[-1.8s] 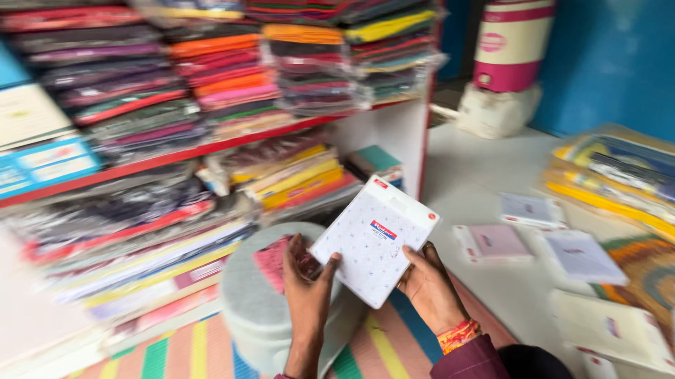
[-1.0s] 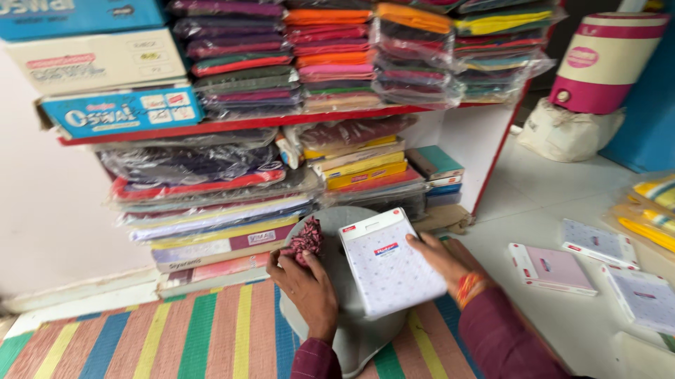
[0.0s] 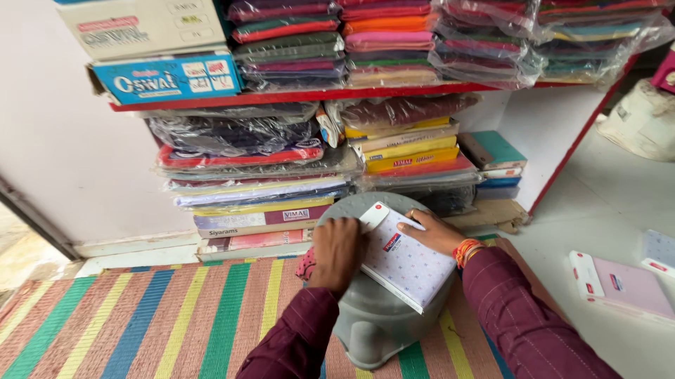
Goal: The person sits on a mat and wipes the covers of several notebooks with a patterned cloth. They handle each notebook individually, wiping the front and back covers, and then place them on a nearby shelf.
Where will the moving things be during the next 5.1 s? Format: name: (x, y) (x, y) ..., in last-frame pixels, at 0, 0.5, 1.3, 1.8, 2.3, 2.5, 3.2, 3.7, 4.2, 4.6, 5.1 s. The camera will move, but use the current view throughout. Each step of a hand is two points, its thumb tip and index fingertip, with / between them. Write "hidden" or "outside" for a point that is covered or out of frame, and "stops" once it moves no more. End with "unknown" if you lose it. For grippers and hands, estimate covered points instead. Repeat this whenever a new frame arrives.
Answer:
white and lavender dotted notebook pack: (405, 256) (398, 256) (395, 250) (387, 244) (396, 247) (401, 245) (404, 246) (401, 245) (400, 246) (403, 243) (396, 247)
pink and black patterned cloth: (309, 263) (323, 252) (309, 288) (311, 294) (326, 193) (341, 209) (353, 206) (347, 210) (346, 244) (344, 246) (342, 247)
left hand: (365, 236)/(353, 235) (333, 218)/(326, 217) (340, 257)/(344, 243) (335, 263)/(336, 253) (308, 177)/(310, 177) (308, 187)/(318, 189) (357, 206)/(336, 187) (349, 217)/(343, 199) (340, 255)/(346, 240) (351, 216)/(350, 199) (341, 250)/(339, 235)
right hand: (400, 227)/(405, 222) (401, 229)/(404, 228) (383, 229)/(389, 209) (352, 229)/(341, 222) (342, 238)/(339, 224) (340, 237)/(348, 209) (355, 231)/(357, 212) (353, 227)/(352, 200) (352, 227)/(355, 198) (354, 227)/(355, 195) (353, 221)/(357, 201)

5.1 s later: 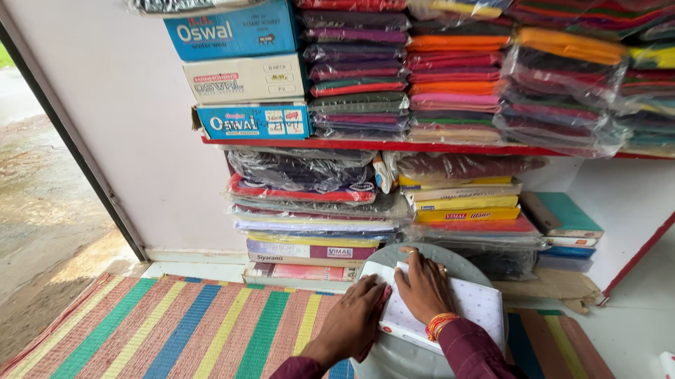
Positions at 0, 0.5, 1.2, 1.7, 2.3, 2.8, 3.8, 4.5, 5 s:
pink and black patterned cloth: (383, 298) (377, 284) (369, 262) (457, 274) (444, 264) (441, 296) (449, 298) stops
left hand: (382, 301)/(381, 284) (389, 247)/(382, 236) (361, 238)/(364, 231) (466, 287)/(451, 271) (451, 272)/(433, 250) (439, 306)/(428, 283) (448, 285)/(439, 262) (445, 290)/(433, 260) (449, 295)/(436, 260)
right hand: (397, 271)/(404, 250) (409, 267)/(407, 251) (459, 297)/(478, 284) (488, 294)/(482, 283) (500, 288)/(490, 282) (497, 285)/(488, 281) (477, 291)/(490, 285) (471, 301)/(503, 285) (457, 292)/(457, 274)

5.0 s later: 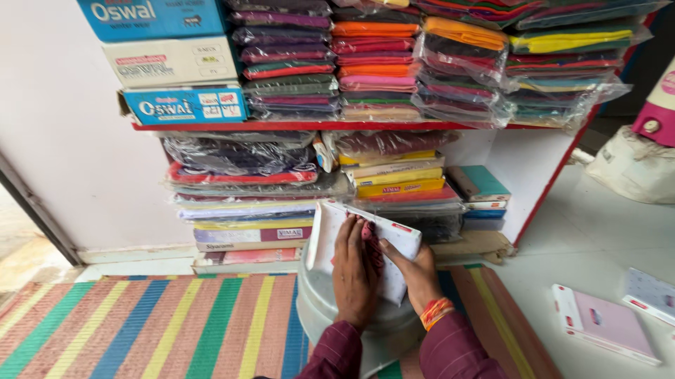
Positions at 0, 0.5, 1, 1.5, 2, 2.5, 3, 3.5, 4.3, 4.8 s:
white and lavender dotted notebook pack: (369, 251) (370, 234) (371, 241) (371, 244) (378, 244) (367, 231) (397, 223) (383, 212) (344, 204) (369, 214)
pink and black patterned cloth: (370, 246) (359, 242) (380, 190) (384, 192) (388, 193) (407, 242) (345, 240) (353, 228) (323, 228) (325, 278)
left hand: (373, 246)/(360, 218) (349, 238)/(343, 218) (380, 200)/(385, 189) (378, 187)/(369, 193) (389, 193)/(381, 199) (395, 238)/(397, 226) (324, 236)/(315, 232) (363, 230)/(354, 222) (339, 214)/(312, 205) (375, 260)/(359, 226)
right hand: (381, 246)/(382, 232) (372, 257)/(378, 238) (374, 261)/(383, 244) (374, 262)/(382, 249) (377, 262)/(381, 247) (390, 251)/(396, 235) (404, 241)/(409, 234) (382, 233)/(387, 225) (381, 236)/(381, 234) (399, 243)/(385, 235)

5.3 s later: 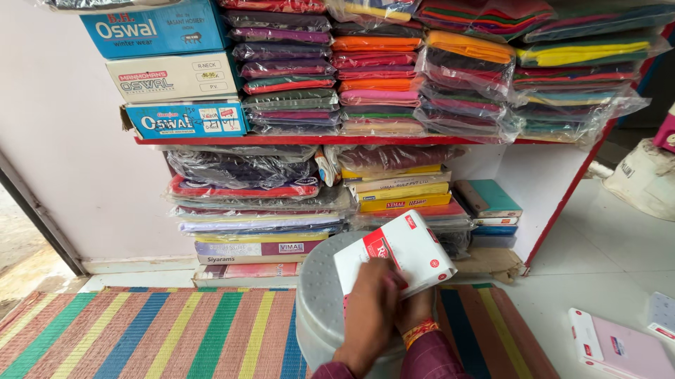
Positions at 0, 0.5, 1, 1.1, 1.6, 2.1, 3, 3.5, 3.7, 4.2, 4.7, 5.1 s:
white and lavender dotted notebook pack: (394, 261) (370, 263) (359, 255) (364, 254) (364, 267) (366, 271) (362, 274) (352, 271) (346, 273) (338, 277) (360, 272) (382, 254)
pink and black patterned cloth: (395, 280) (358, 298) (375, 261) (369, 263) (336, 246) (338, 251) (373, 242) (366, 271) (374, 289) (408, 231) (329, 240) (316, 257)
left hand: (394, 278)/(390, 255) (422, 293)/(415, 256) (382, 277)/(360, 246) (366, 281)/(359, 268) (320, 236)/(336, 229) (331, 244)/(324, 243) (372, 261)/(370, 232) (363, 284)/(353, 248) (369, 305)/(359, 267) (401, 238)/(398, 232) (332, 227)/(330, 231) (318, 255)/(328, 258)
right hand: (424, 259)/(397, 247) (422, 264)/(395, 244) (397, 245)/(374, 244) (398, 243)/(377, 240) (389, 246)/(382, 238) (387, 253)/(385, 245) (389, 253)/(388, 245) (382, 251)/(383, 246) (384, 249)/(383, 251) (374, 262)/(384, 246) (392, 248)/(393, 243) (416, 249)/(412, 242)

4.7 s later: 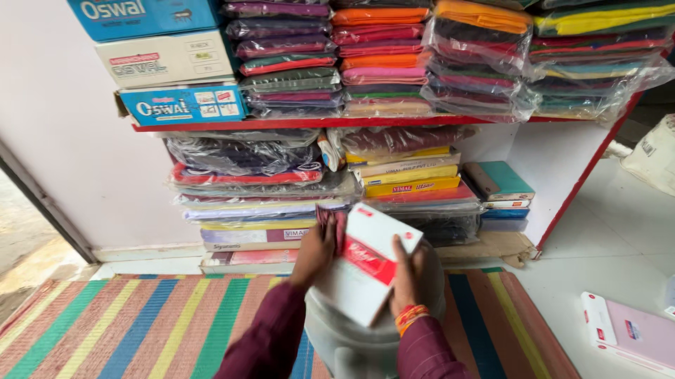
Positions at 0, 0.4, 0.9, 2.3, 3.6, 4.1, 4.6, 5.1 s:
white and lavender dotted notebook pack: (365, 262) (387, 243) (406, 242) (402, 263) stops
pink and black patterned cloth: (332, 228) (317, 247) (341, 262) hidden (319, 244) stops
left hand: (335, 216)/(333, 219) (320, 245)/(332, 248) (357, 265)/(356, 262) (323, 251)/(314, 227) (352, 252)/(348, 253) (358, 254)/(354, 257) stops
right hand: (398, 237)/(399, 231) (423, 237)/(418, 230) (448, 251)/(458, 260) (367, 295)/(374, 264) (391, 260)/(390, 248) stops

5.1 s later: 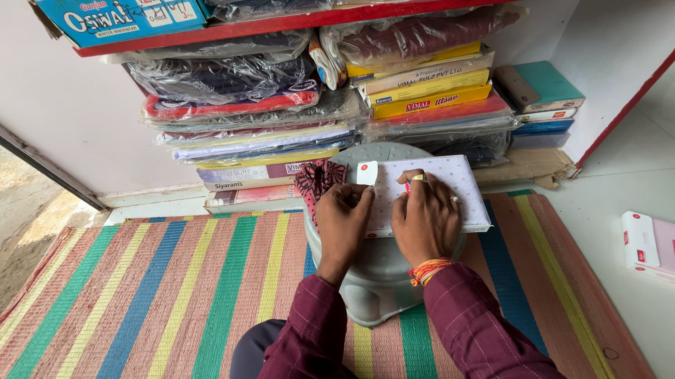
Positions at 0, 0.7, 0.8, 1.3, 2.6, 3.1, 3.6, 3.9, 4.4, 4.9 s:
left hand: (369, 190)/(366, 193) (382, 198)/(377, 194) (386, 203)/(381, 197) (387, 208)/(378, 197) (387, 209)/(383, 199) (387, 212)/(383, 212) (388, 203)/(371, 198) (382, 193)/(374, 189) (387, 204)/(382, 200) (387, 214)/(382, 204)

